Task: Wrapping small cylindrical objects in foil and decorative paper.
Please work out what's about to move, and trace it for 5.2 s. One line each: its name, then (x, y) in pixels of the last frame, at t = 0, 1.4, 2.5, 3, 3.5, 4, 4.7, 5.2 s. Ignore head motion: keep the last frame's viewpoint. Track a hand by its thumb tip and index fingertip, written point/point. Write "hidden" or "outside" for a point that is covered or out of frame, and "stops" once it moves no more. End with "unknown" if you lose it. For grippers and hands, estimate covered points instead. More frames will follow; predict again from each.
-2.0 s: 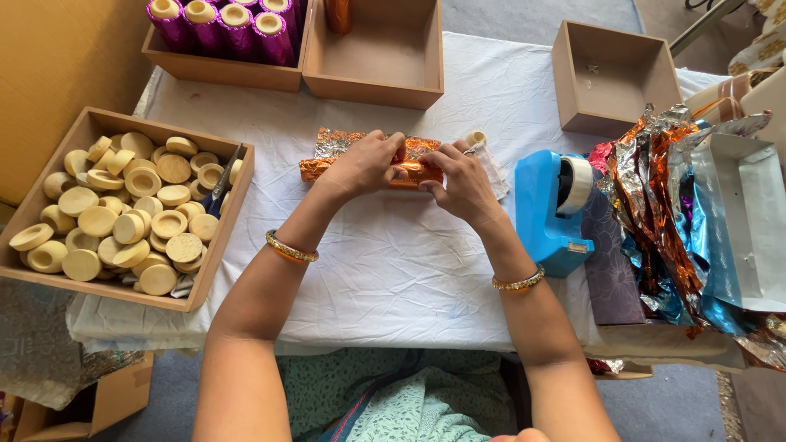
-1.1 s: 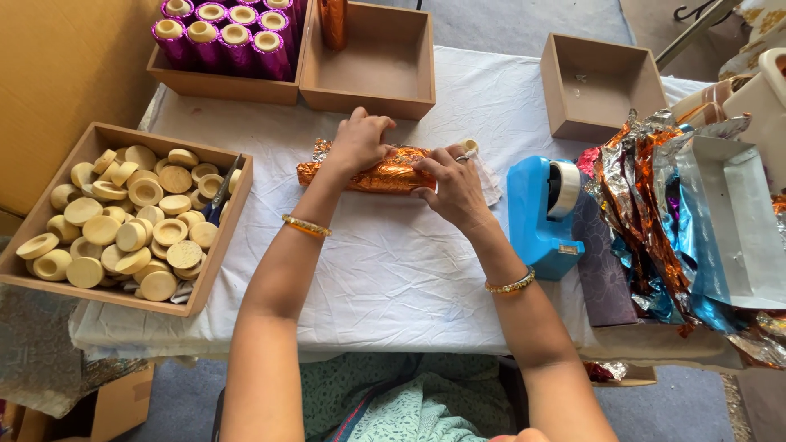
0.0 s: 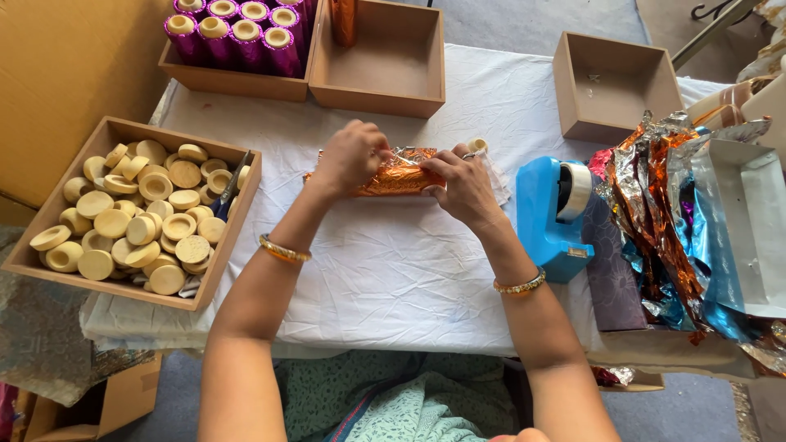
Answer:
left hand: (389, 155)/(385, 152) (403, 170)/(404, 149) (398, 153)/(404, 149) (413, 167)/(414, 161) (405, 199)/(414, 183) (406, 204)/(420, 181) (412, 206)/(412, 182) (412, 191)/(412, 177)
right hand: (424, 192)/(422, 167) (422, 191)/(427, 164) (421, 194)/(425, 166) (423, 194)/(426, 164) (440, 171)/(440, 161) (417, 165)/(419, 141) (423, 163)/(420, 157) (432, 155)/(428, 155)

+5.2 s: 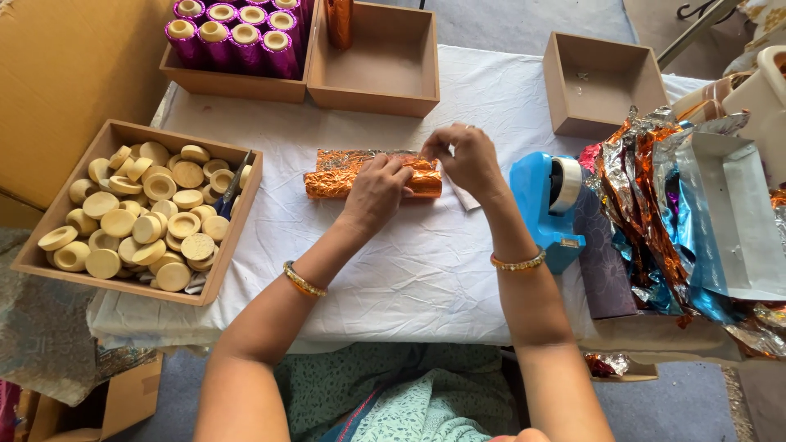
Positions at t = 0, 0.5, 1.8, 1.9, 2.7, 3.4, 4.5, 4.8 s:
left hand: (409, 186)/(409, 172) (409, 199)/(411, 181) (405, 186)/(408, 168) (406, 188)/(410, 164) (407, 185)/(403, 178) (421, 200)/(423, 167) stops
right hand: (428, 150)/(424, 150) (412, 162)/(412, 152) (426, 174)/(418, 174) (424, 176)/(418, 176) (420, 197)/(415, 172) (466, 204)/(469, 192) (596, 237)/(601, 240) (574, 254)/(591, 239)

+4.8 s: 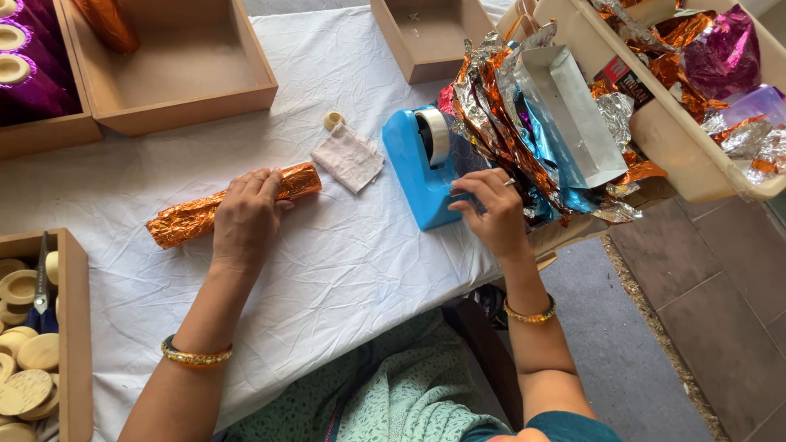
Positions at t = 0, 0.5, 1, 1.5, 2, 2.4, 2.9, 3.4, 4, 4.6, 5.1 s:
orange foil-wrapped tube: (233, 205) (236, 204) (233, 205) (232, 205) (231, 203) (227, 209) (222, 209) (223, 209) (222, 209) (221, 208) (251, 132)
left hand: (284, 202)/(275, 171) (285, 203)/(277, 171) (283, 203)/(275, 171) (284, 203)/(275, 172) (287, 205)/(271, 172) (281, 207)/(262, 175) (270, 200)/(266, 177) (272, 200)/(265, 176) (272, 200)/(259, 179) (255, 202)/(255, 184) (197, 171)/(135, 153)
right hand: (448, 202)/(456, 183) (453, 193)/(456, 193) (465, 187)/(464, 190) (462, 198)/(460, 197) (440, 218)/(442, 220) (291, 190)/(294, 191) (281, 185)/(277, 187) (293, 209)/(278, 198) (283, 190)/(258, 169) (275, 199)/(258, 170) (287, 176)/(281, 143)

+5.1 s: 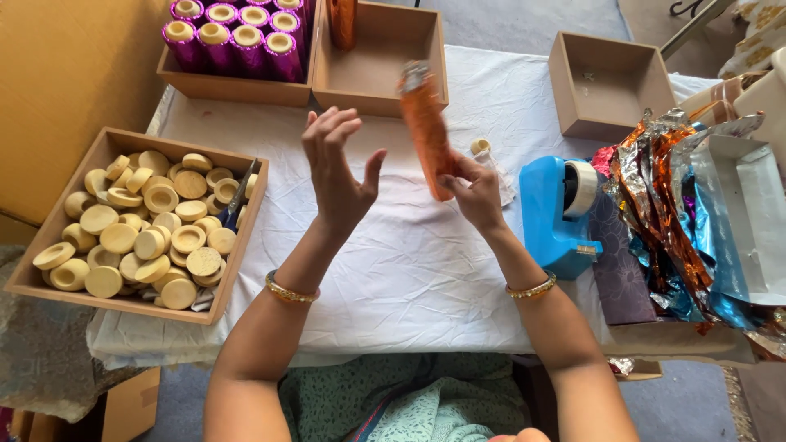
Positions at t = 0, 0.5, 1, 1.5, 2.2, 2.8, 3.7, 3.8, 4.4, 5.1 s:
orange foil-wrapped tube: (426, 133) (426, 153) (425, 149) (420, 169) (411, 180) (413, 184) (423, 180) (421, 181) (416, 171) (419, 184)
left hand: (390, 149)/(363, 121) (425, 185)/(412, 156) (422, 186)/(420, 167) (428, 190)/(417, 159) (423, 184)/(428, 167) (417, 193)/(415, 176) (428, 197)/(428, 186) (438, 193)/(427, 178) (431, 189)/(438, 169) (422, 182)/(428, 160)
right hand: (438, 179)/(445, 149) (422, 192)/(413, 177) (413, 202)/(410, 178) (411, 204)/(409, 180) (407, 208)/(407, 185) (405, 211)/(404, 181) (415, 204)/(413, 172) (416, 201)/(411, 171) (412, 202)/(413, 177) (408, 209)/(406, 184)

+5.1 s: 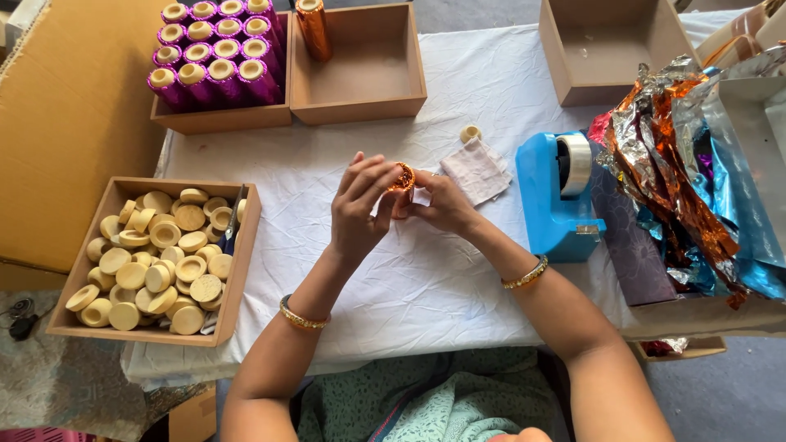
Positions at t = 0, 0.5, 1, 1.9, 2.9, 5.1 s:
orange foil-wrapped tube: (400, 188) (400, 190) (397, 188) (400, 127) (390, 111) (389, 116)
left hand: (396, 187)/(397, 165) (403, 194)/(403, 166) (400, 192)/(400, 158) (374, 167)/(340, 124) (379, 169)/(343, 123) (384, 175)/(353, 127)
right hand: (399, 213)/(394, 188) (398, 212)/(393, 184) (397, 211)/(391, 178) (403, 144)/(405, 117) (394, 127)/(419, 86) (534, 418)/(559, 414)

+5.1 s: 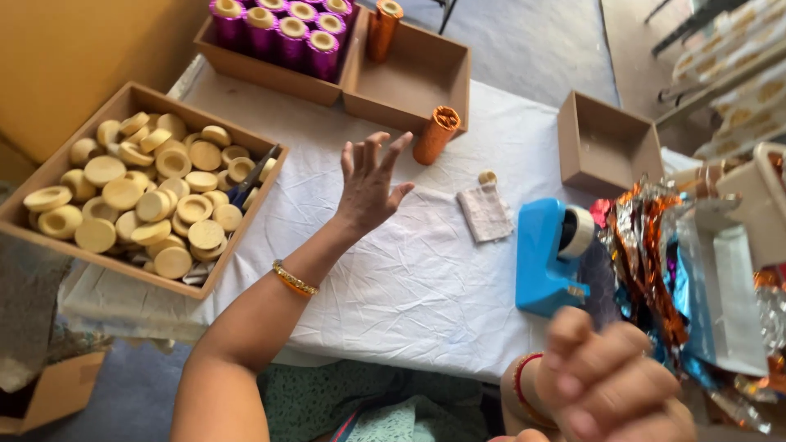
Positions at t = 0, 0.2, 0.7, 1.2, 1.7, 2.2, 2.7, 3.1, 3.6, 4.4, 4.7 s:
small round wooden cap: (488, 179) (488, 179) (488, 179) (488, 179) (468, 186) (449, 193) (409, 212) (410, 210) (413, 211) (415, 219) (414, 218)
small whitish cloth: (485, 214) (485, 214) (485, 214) (485, 214) (485, 214) (485, 214) (468, 218) (439, 210) (440, 222) (448, 213) (440, 201)
left hand: (412, 188)/(408, 135) (410, 189)/(406, 138) (410, 194)/(407, 144) (413, 194)/(409, 146) (413, 196)/(411, 148) (415, 202)/(415, 169) (406, 219)/(420, 200) (406, 224)/(425, 174) (402, 221)/(430, 178) (408, 227)/(433, 191) (413, 229)/(435, 178)
right hand: (577, 439)/(599, 439) (565, 432)/outside (624, 434)/(632, 439) unknown

